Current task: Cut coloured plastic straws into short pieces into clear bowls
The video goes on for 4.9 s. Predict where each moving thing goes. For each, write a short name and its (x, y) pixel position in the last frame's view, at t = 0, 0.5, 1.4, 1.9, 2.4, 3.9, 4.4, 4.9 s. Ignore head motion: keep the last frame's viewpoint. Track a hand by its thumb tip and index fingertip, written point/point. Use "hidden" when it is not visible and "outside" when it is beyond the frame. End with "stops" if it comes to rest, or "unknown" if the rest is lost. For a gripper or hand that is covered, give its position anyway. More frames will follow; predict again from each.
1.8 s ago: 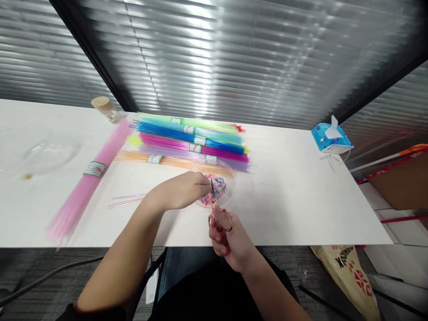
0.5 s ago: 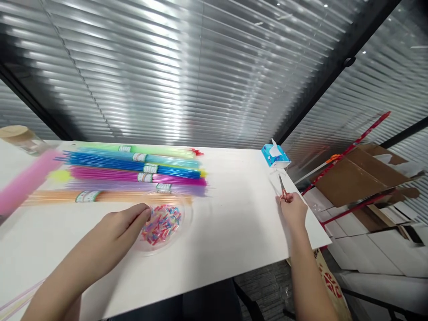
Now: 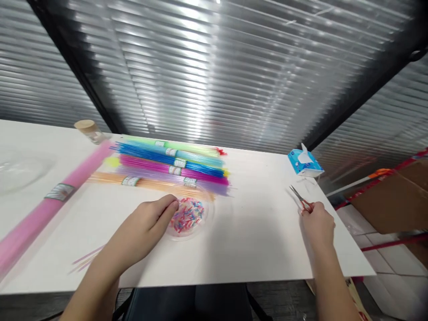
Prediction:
rose-gold scissors: (303, 202) (294, 200) (191, 213) (211, 201) (203, 239) (194, 248) (190, 250) (188, 243)
small bunch of pastel straws: (178, 204) (166, 212) (169, 213) (170, 213) (163, 211) (172, 219) stops
left hand: (179, 205)/(169, 221) (167, 213)/(161, 232) (170, 214)/(174, 227) (168, 216)/(160, 230) (160, 214)/(151, 231) (168, 220)/(162, 238) (170, 221)/(165, 237) (170, 222)/(162, 240)
right hand: (304, 209)/(308, 207) (285, 206)/(294, 207) (167, 218)/(188, 216) (183, 207)/(200, 207) (194, 256)/(199, 260) (181, 270)/(203, 264) (179, 267)/(200, 263) (181, 257)/(199, 257)

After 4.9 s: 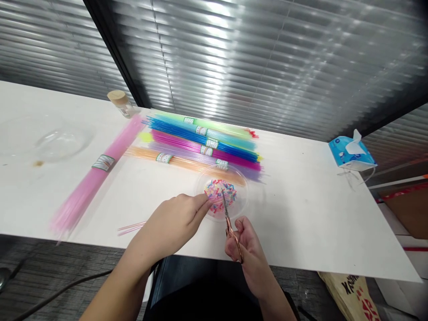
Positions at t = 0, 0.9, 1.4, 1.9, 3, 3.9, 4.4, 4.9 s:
right hand: (226, 236)/(238, 237) (228, 236)/(237, 236) (223, 238)/(234, 240) (225, 233)/(228, 240) (235, 233)/(231, 240) (237, 233)/(230, 247) (232, 230)/(228, 244) (228, 227)/(229, 241)

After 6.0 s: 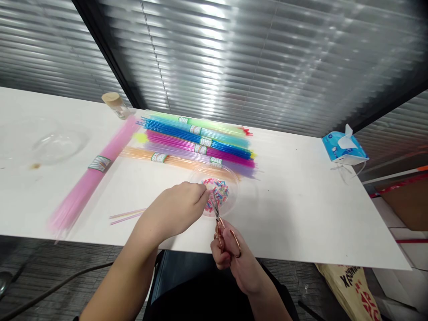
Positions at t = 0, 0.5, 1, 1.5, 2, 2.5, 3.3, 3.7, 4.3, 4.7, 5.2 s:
rose-gold scissors: (219, 223) (220, 221) (220, 220) (219, 220) (217, 219) (220, 218) (221, 217) (237, 224) (233, 197) (238, 195) (227, 230)
small bunch of pastel straws: (209, 192) (211, 195) (211, 194) (210, 194) (211, 196) (213, 196) (215, 195) (211, 191) (218, 204) (216, 207) (194, 192)
left hand: (209, 191)/(197, 209) (210, 196)/(202, 213) (210, 196)/(201, 212) (210, 196)/(202, 212) (206, 198)/(201, 210) (208, 197)/(203, 208) (210, 199)/(203, 210) (210, 194)/(202, 207) (219, 207)/(217, 211) (211, 211)/(205, 223) (192, 192)/(182, 212)
right hand: (223, 225)/(221, 242) (221, 225)/(223, 239) (221, 223)/(222, 237) (216, 223)/(220, 236) (215, 224)/(218, 236) (218, 222)/(221, 236) (220, 222)/(223, 236) (224, 229)/(235, 238) (223, 204)/(232, 213) (228, 202)/(235, 209) (225, 238)/(228, 242)

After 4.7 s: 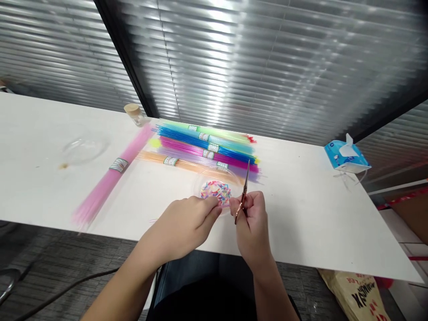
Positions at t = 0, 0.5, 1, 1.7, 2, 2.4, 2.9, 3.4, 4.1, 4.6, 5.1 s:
rose-gold scissors: (243, 194) (234, 226) (224, 222) (222, 222) (222, 220) (222, 219) (220, 219) (221, 221) (220, 220) (233, 224) (315, 228)
small bunch of pastel straws: (224, 204) (204, 191) (211, 199) (208, 199) (209, 199) (209, 199) (208, 199) (209, 199) (209, 199) (207, 196) (208, 190)
left hand: (220, 207)/(213, 219) (203, 190)/(193, 208) (211, 200)/(202, 216) (207, 198)/(197, 214) (209, 199)/(198, 215) (209, 199)/(197, 214) (207, 199)/(198, 213) (210, 199)/(198, 215) (210, 201)/(199, 219) (208, 196)/(194, 214) (206, 195)/(196, 209)
right hand: (234, 201)/(241, 207) (232, 230)/(234, 238) (220, 226)/(224, 237) (217, 228)/(220, 235) (223, 223)/(224, 238) (224, 221)/(224, 237) (222, 222)/(223, 238) (223, 220)/(224, 237) (223, 221)/(223, 236) (233, 228)/(239, 239) (312, 232)/(330, 244)

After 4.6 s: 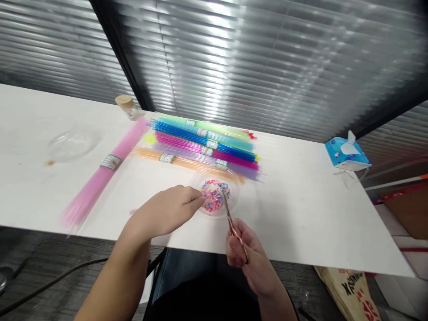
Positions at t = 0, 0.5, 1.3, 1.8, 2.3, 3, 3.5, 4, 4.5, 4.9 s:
rose-gold scissors: (231, 225) (312, 225) (291, 212) (224, 182) (235, 176) (247, 202) (229, 185) (227, 190) (219, 217) (215, 214)
small bunch of pastel straws: (205, 196) (205, 190) (197, 191) (193, 191) (197, 190) (197, 195) (219, 191) (211, 180) (197, 183) (199, 186)
left hand: (206, 196)/(191, 215) (204, 195)/(192, 210) (198, 195)/(191, 209) (192, 194)/(187, 210) (200, 191)/(192, 208) (200, 197)/(192, 215) (224, 211)/(215, 206) (210, 184)/(208, 192) (198, 183)/(196, 197) (199, 186)/(202, 200)
right hand: (232, 230)/(237, 241) (309, 230)/(327, 242) (292, 221)/(302, 231) (229, 193)/(236, 194) (236, 188)/(245, 189) (232, 214)/(230, 214) (206, 203)/(210, 204) (217, 197)/(223, 187) (209, 234)/(221, 223) (207, 223)/(219, 222)

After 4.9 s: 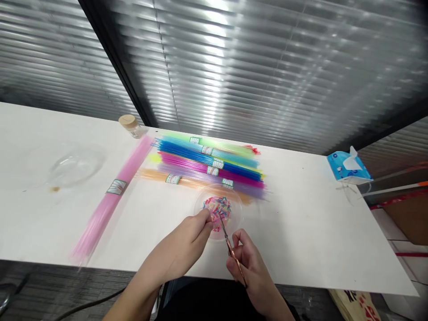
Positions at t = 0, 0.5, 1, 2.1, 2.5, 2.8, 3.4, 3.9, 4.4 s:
rose-gold scissors: (229, 246) (226, 244) (223, 237) (231, 242) (227, 238) (227, 236) (226, 235) (236, 212) (236, 212)
small bunch of pastel straws: (213, 218) (210, 218) (212, 214) (212, 207) (215, 211) (215, 211) (214, 212) (221, 219) (221, 222)
left hand: (213, 220)/(216, 232) (212, 218)/(211, 233) (206, 218)/(206, 227) (214, 206)/(209, 214) (217, 212)/(211, 220) (217, 211)/(210, 219) (215, 210)/(209, 217) (224, 220)/(220, 226) (224, 225)/(222, 232)
right hand: (223, 260)/(233, 253) (222, 252)/(234, 256) (222, 239)/(230, 252) (225, 250)/(236, 262) (225, 245)/(235, 256) (227, 243)/(236, 254) (224, 239)/(233, 253) (225, 221)/(238, 230) (226, 220)/(239, 231)

